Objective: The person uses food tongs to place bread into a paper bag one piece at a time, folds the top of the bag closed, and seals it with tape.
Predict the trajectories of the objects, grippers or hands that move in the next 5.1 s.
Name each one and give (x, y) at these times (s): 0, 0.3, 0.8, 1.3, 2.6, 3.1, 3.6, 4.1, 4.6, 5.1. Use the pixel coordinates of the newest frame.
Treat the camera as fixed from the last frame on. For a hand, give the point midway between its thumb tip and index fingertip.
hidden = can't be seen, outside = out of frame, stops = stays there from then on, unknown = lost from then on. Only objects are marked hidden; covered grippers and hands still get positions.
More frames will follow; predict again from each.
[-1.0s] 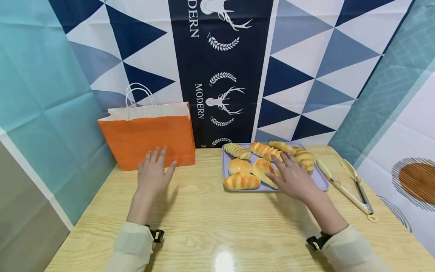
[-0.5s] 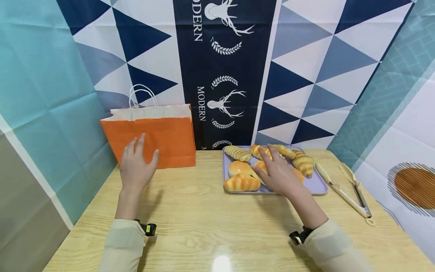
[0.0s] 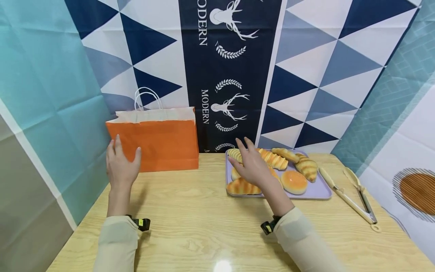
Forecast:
orange paper bag: (155, 143) (155, 143) (155, 143) (155, 143) (151, 142) (152, 146) (156, 153) (162, 163) (170, 174) (172, 180)
left hand: (134, 141) (126, 141) (123, 144) (127, 142) (123, 139) (121, 139) (113, 141) (121, 141) (128, 143) (131, 148)
right hand: (240, 147) (226, 142) (208, 140) (198, 141) (194, 143) (198, 146) (203, 148) (210, 145) (221, 145) (224, 147)

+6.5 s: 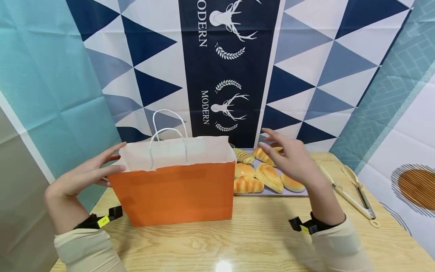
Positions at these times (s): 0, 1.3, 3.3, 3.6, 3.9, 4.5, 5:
cream food tongs: (351, 190) (351, 190) hidden (351, 171) (346, 161) (329, 156) (319, 157)
right hand: (269, 137) (355, 163) unknown

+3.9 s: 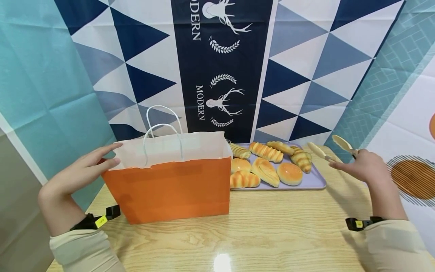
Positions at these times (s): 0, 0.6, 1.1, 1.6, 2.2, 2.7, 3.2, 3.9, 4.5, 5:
cream food tongs: (342, 155) (326, 150) (315, 151) (309, 156) (306, 159) (306, 157) (305, 153) (291, 135) (274, 129) (247, 137)
slim twisted golden bread: (281, 147) (281, 147) (281, 147) (281, 147) (281, 147) (281, 147) (281, 141) (261, 117) (233, 104) (205, 116)
right hand: (352, 165) (336, 155) (321, 160) (318, 161) (315, 161) (313, 162) (315, 156) (303, 140) (286, 136) (264, 144)

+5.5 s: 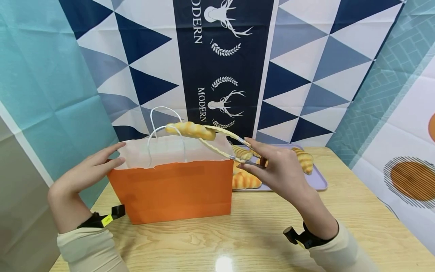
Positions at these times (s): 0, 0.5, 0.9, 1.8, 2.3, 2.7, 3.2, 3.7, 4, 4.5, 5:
cream food tongs: (235, 147) (234, 149) (234, 150) (258, 139) (267, 138) (263, 147) (261, 154) (261, 159) (260, 160) (260, 159) (261, 156)
right hand: (250, 153) (251, 154) (250, 154) (272, 145) (276, 142) (273, 150) (272, 163) (271, 165) (270, 163) (270, 163) (274, 164)

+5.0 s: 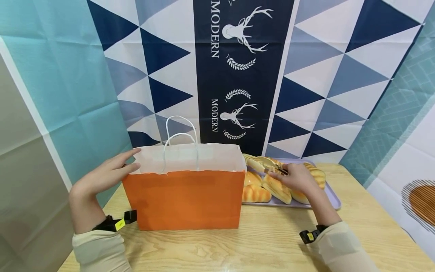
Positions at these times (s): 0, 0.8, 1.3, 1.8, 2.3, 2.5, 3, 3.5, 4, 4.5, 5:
cream food tongs: (272, 168) (273, 156) (272, 150) (271, 148) (264, 151) (259, 154) (254, 159) (254, 159) (251, 160) (249, 163) (249, 165)
pale striped spiral bread: (252, 162) (248, 145) (243, 133) (236, 127) (226, 130) (221, 133) (214, 139) (213, 139) (209, 142) (207, 147) (208, 156)
right hand: (284, 177) (285, 167) (284, 157) (283, 155) (277, 160) (273, 164) (266, 167) (267, 169) (265, 168) stops

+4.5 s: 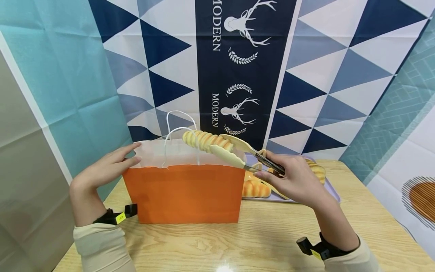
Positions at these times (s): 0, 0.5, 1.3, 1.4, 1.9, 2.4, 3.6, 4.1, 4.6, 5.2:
cream food tongs: (250, 159) (250, 160) (250, 160) (250, 160) (258, 155) (277, 147) (298, 162) (299, 165) stops
pale striped spiral bread: (207, 142) (208, 151) (217, 156) hidden hidden hidden hidden hidden hidden hidden
right hand: (264, 164) (264, 165) (264, 165) (264, 164) (272, 163) (288, 156) (306, 172) (309, 177) stops

